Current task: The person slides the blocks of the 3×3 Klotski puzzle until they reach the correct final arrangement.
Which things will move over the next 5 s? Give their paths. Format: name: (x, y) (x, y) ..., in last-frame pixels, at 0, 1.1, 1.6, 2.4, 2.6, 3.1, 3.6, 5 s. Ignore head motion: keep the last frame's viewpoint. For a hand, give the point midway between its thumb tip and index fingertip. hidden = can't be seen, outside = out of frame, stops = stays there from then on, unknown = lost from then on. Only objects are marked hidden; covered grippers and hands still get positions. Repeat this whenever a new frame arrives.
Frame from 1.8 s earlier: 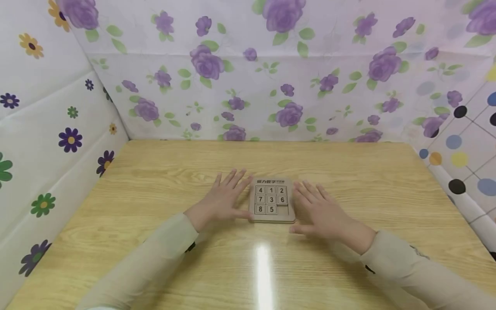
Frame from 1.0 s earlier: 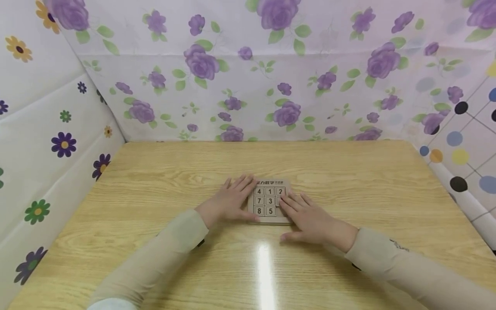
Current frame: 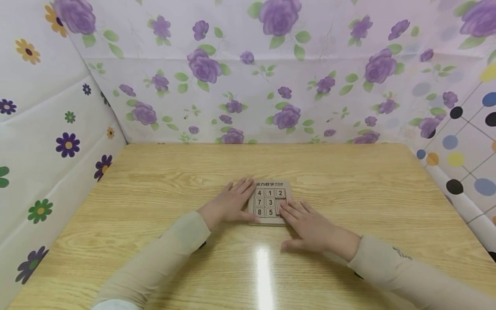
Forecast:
wooden number 2 tile: (281, 193) (281, 193) (280, 194) (281, 202) (281, 203) (281, 203) hidden hidden
right hand: (276, 224) (278, 207) (280, 201) (281, 209) (280, 211) (276, 200) (269, 200) (268, 200)

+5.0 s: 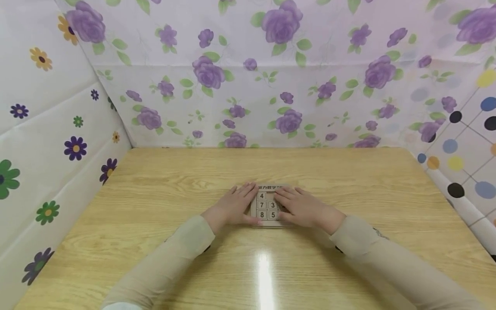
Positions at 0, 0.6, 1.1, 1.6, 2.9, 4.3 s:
wooden number 4 tile: (262, 195) (262, 195) (269, 195) stops
right hand: (271, 203) (260, 207) (266, 206) (271, 208) (265, 210) (267, 222)

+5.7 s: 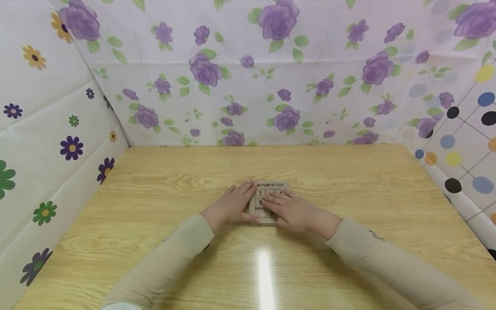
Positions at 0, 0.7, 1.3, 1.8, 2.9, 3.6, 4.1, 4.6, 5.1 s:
wooden number 2 tile: hidden hidden (282, 202) (282, 202) (282, 202) (282, 203) (282, 204) (282, 204) (283, 212)
wooden number 5 tile: (272, 213) (268, 212) (265, 212) (262, 212) stops

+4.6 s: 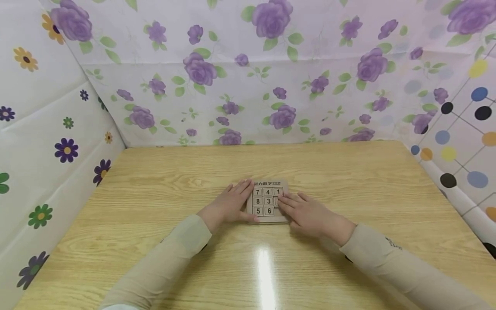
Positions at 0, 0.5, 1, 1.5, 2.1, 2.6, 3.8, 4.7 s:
right hand: (281, 209) (282, 218) (280, 209) (277, 203) (279, 209) (280, 211) (274, 200) (266, 199)

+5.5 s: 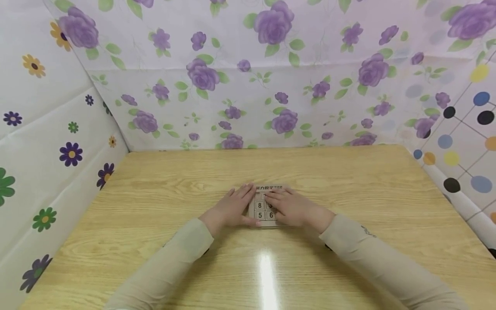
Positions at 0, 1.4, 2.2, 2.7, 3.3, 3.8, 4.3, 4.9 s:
right hand: (266, 203) (260, 209) (264, 204) (273, 206) (272, 216) (265, 222) (263, 217) (263, 212)

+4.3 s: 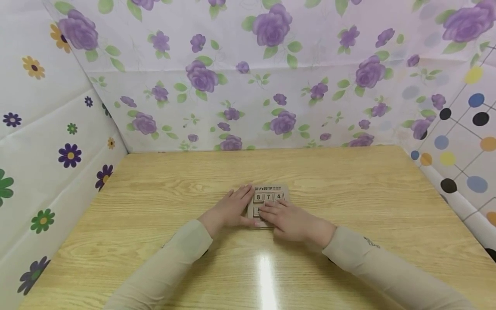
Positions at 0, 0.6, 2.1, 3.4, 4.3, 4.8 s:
right hand: (262, 218) (262, 213) (264, 222) (273, 221) (271, 214) (261, 211)

